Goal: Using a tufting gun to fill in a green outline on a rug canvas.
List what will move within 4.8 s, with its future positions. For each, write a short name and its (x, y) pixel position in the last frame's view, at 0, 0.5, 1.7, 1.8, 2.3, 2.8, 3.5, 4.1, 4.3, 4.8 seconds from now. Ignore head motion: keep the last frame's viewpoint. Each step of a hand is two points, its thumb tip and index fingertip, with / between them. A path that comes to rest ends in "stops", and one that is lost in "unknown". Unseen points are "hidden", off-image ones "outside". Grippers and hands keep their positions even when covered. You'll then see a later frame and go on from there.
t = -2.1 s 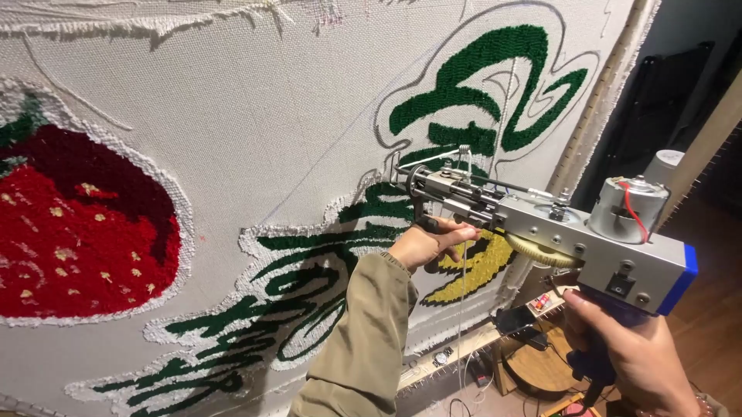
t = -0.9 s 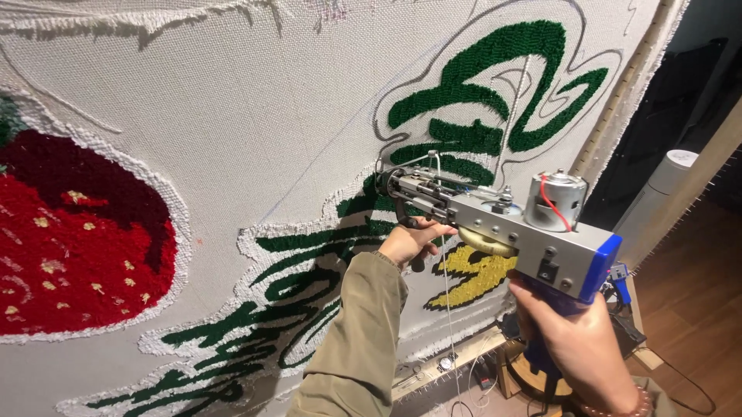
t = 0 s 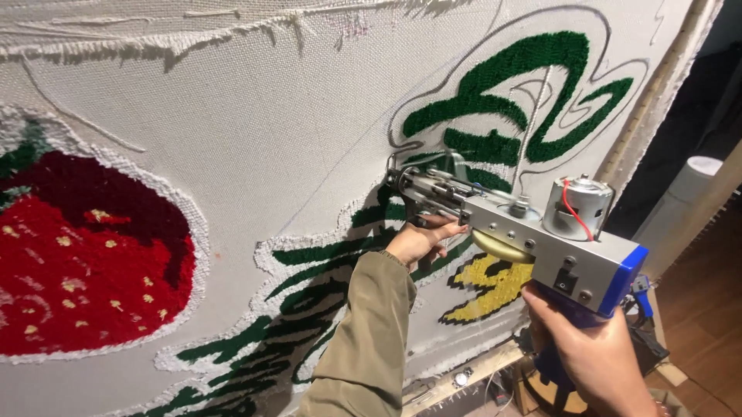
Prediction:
silver and blue tufting gun: (527, 236) (569, 247) (565, 253) (561, 250) (523, 241) (515, 237) (544, 241) (609, 268) (585, 275) (558, 257)
left hand: (462, 227)/(462, 227) (484, 255)/(483, 252) (490, 254)/(490, 266) (486, 252)/(485, 259) (460, 234)/(467, 241) (459, 230)/(460, 238) (476, 237)/(465, 241) (507, 251)/(481, 261) (493, 261)/(471, 268) (484, 254)/(484, 259)
right hand: (527, 294)/(541, 275) (584, 315)/(590, 324) (583, 319)/(600, 336) (580, 316)/(595, 330) (531, 303)/(532, 295) (520, 295)/(537, 283) (549, 305)/(555, 306) (621, 343)/(630, 348) (598, 344)/(609, 361) (576, 321)/(589, 342)

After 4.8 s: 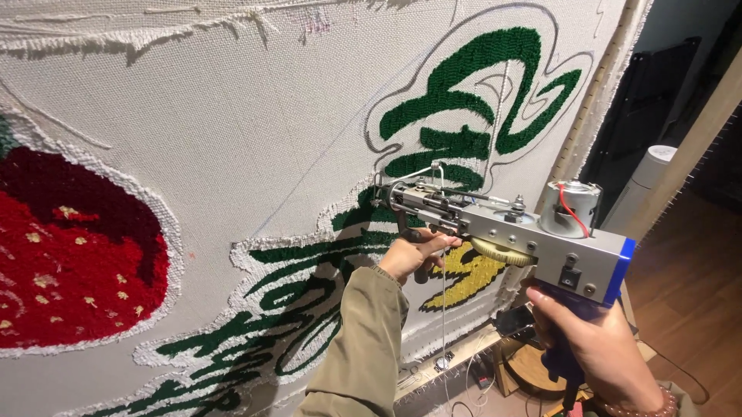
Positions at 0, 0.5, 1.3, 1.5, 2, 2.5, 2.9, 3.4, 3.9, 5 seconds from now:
silver and blue tufting gun: (516, 235) (493, 226) (488, 220) (491, 219) (507, 223) (564, 239) (546, 253) (524, 243) (489, 227) (488, 215)
left hand: (451, 236)/(452, 242) (437, 227)/(430, 241) (430, 215)/(426, 226) (431, 209)/(431, 213) (441, 219)/(427, 240) (471, 230)/(477, 233) (471, 251)/(473, 253) (464, 244)/(456, 247) (435, 226)/(429, 244) (433, 207)/(429, 210)
right hand: (530, 291)/(542, 309) (497, 280)/(501, 263) (489, 270)/(493, 254) (491, 267)/(499, 250) (511, 279)/(513, 282) (575, 307)/(591, 315) (559, 316)/(570, 324) (539, 297)/(548, 318) (495, 279)/(519, 265) (489, 266)/(497, 246)

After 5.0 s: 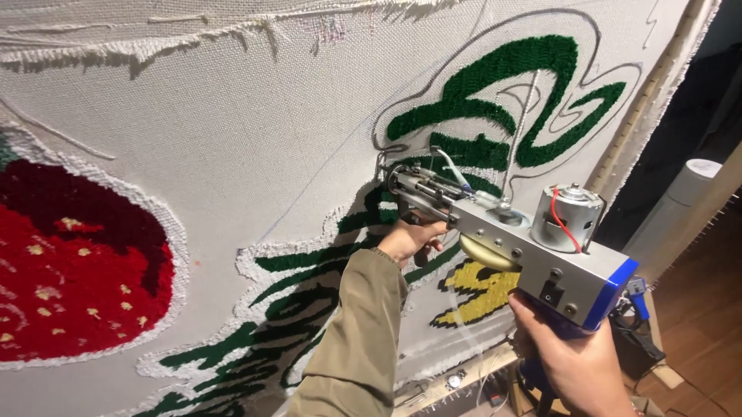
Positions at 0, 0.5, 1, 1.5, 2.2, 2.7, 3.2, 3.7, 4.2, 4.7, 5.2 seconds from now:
silver and blue tufting gun: (512, 241) (530, 240) (605, 268) (645, 279) (570, 276) (546, 263) (517, 252) (508, 241) (515, 238) (525, 230) (565, 251)
left hand: (451, 225)/(446, 228) (461, 229)/(453, 240) (511, 261)/(497, 262) (530, 260)/(485, 265) (489, 279)/(479, 279) (476, 259)/(479, 265) (464, 243)/(451, 252) (450, 231)/(449, 235) (451, 229)/(445, 244) (458, 215)/(455, 216) (472, 251)/(468, 247)
right hand: (514, 304)/(523, 280) (532, 301)/(556, 293) (616, 339)/(630, 362) (651, 350)/(677, 372) (588, 345)/(599, 357) (562, 327)/(571, 342) (524, 314)/(536, 297) (512, 301)/(525, 284) (518, 297)/(524, 288) (522, 287)/(538, 273) (572, 316)/(584, 324)

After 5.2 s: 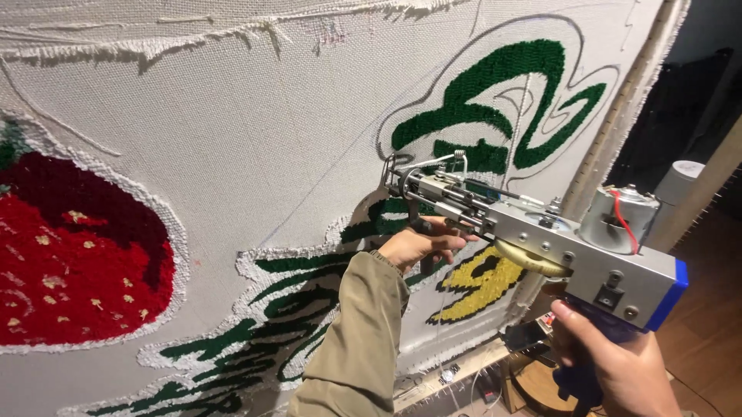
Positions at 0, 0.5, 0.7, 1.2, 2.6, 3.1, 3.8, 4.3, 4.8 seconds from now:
silver and blue tufting gun: (550, 243) (585, 265) (569, 271) (547, 270) (503, 237) (509, 228) (535, 232) (592, 260) (556, 273)
left hand: (462, 245)/(458, 241) (486, 246)/(463, 252) (480, 260)/(470, 266) (472, 266)/(467, 270) (445, 228)/(437, 239) (445, 218)/(437, 232) (461, 222)/(460, 227) (492, 242)/(484, 250) (475, 262)/(461, 272)
right hand: (555, 304)/(566, 312) (595, 335)/(611, 350) (577, 340)/(585, 344) (557, 332)/(565, 338) (506, 287)/(525, 271) (509, 277)/(518, 261) (535, 288)/(547, 286) (598, 324)/(611, 327) (569, 335)/(575, 337)

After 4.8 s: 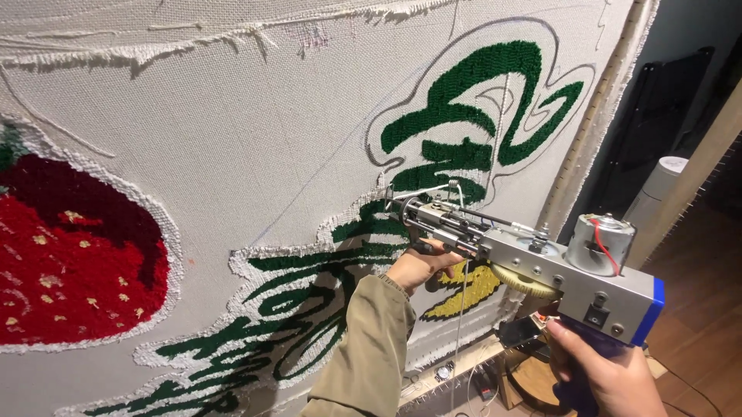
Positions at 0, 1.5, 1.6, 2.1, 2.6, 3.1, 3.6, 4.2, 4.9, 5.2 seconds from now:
silver and blue tufting gun: (538, 264) (495, 246) (489, 244) (484, 233) (489, 229) (492, 222) (503, 220) (571, 253) (525, 300) (491, 317)
left hand: (461, 256)/(448, 266) (438, 241)/(436, 248) (434, 238)/(431, 248) (429, 226)/(426, 237) (433, 224)/(423, 238) (434, 213)/(429, 217) (441, 209)/(438, 210) (481, 236)/(449, 242) (440, 314)/(446, 303) (420, 354)/(422, 347)
right hand: (549, 323)/(556, 325) (494, 296)/(512, 276) (490, 293)/(509, 278) (482, 276)/(495, 259) (481, 273)/(500, 262) (486, 270)/(503, 258) (496, 272)/(505, 271) (585, 315)/(589, 311) (556, 356)/(557, 363) (529, 355)/(532, 361)

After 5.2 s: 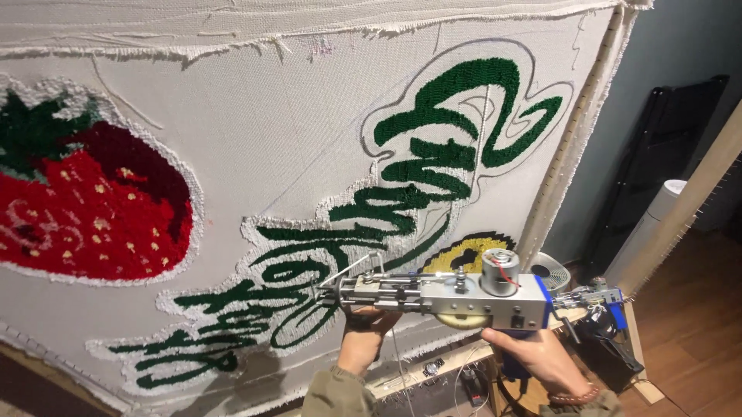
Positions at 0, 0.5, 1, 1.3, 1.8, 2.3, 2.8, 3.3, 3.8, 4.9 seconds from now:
silver and blue tufting gun: (461, 300) (454, 326) (476, 332) (497, 347) (515, 343) (508, 319) (510, 278) (499, 252) (489, 246) (461, 237)
left hand: (395, 328)/(399, 323) (381, 362)/(377, 348) (401, 374)/(388, 361) (409, 384)/(414, 370) (442, 369)/(441, 379) (436, 326)/(434, 339) (439, 272)/(436, 270) (435, 247)/(435, 244) (431, 243)/(430, 241) (418, 231)/(417, 233)
right hand: (488, 333)/(494, 343) (512, 361)/(523, 346) (529, 371)/(546, 374) (551, 382)/(594, 399) (565, 381)/(597, 403) (541, 371)/(551, 391) (524, 337)/(521, 333) (496, 303)/(502, 305) (487, 294)/(494, 300) (445, 274)/(484, 272)

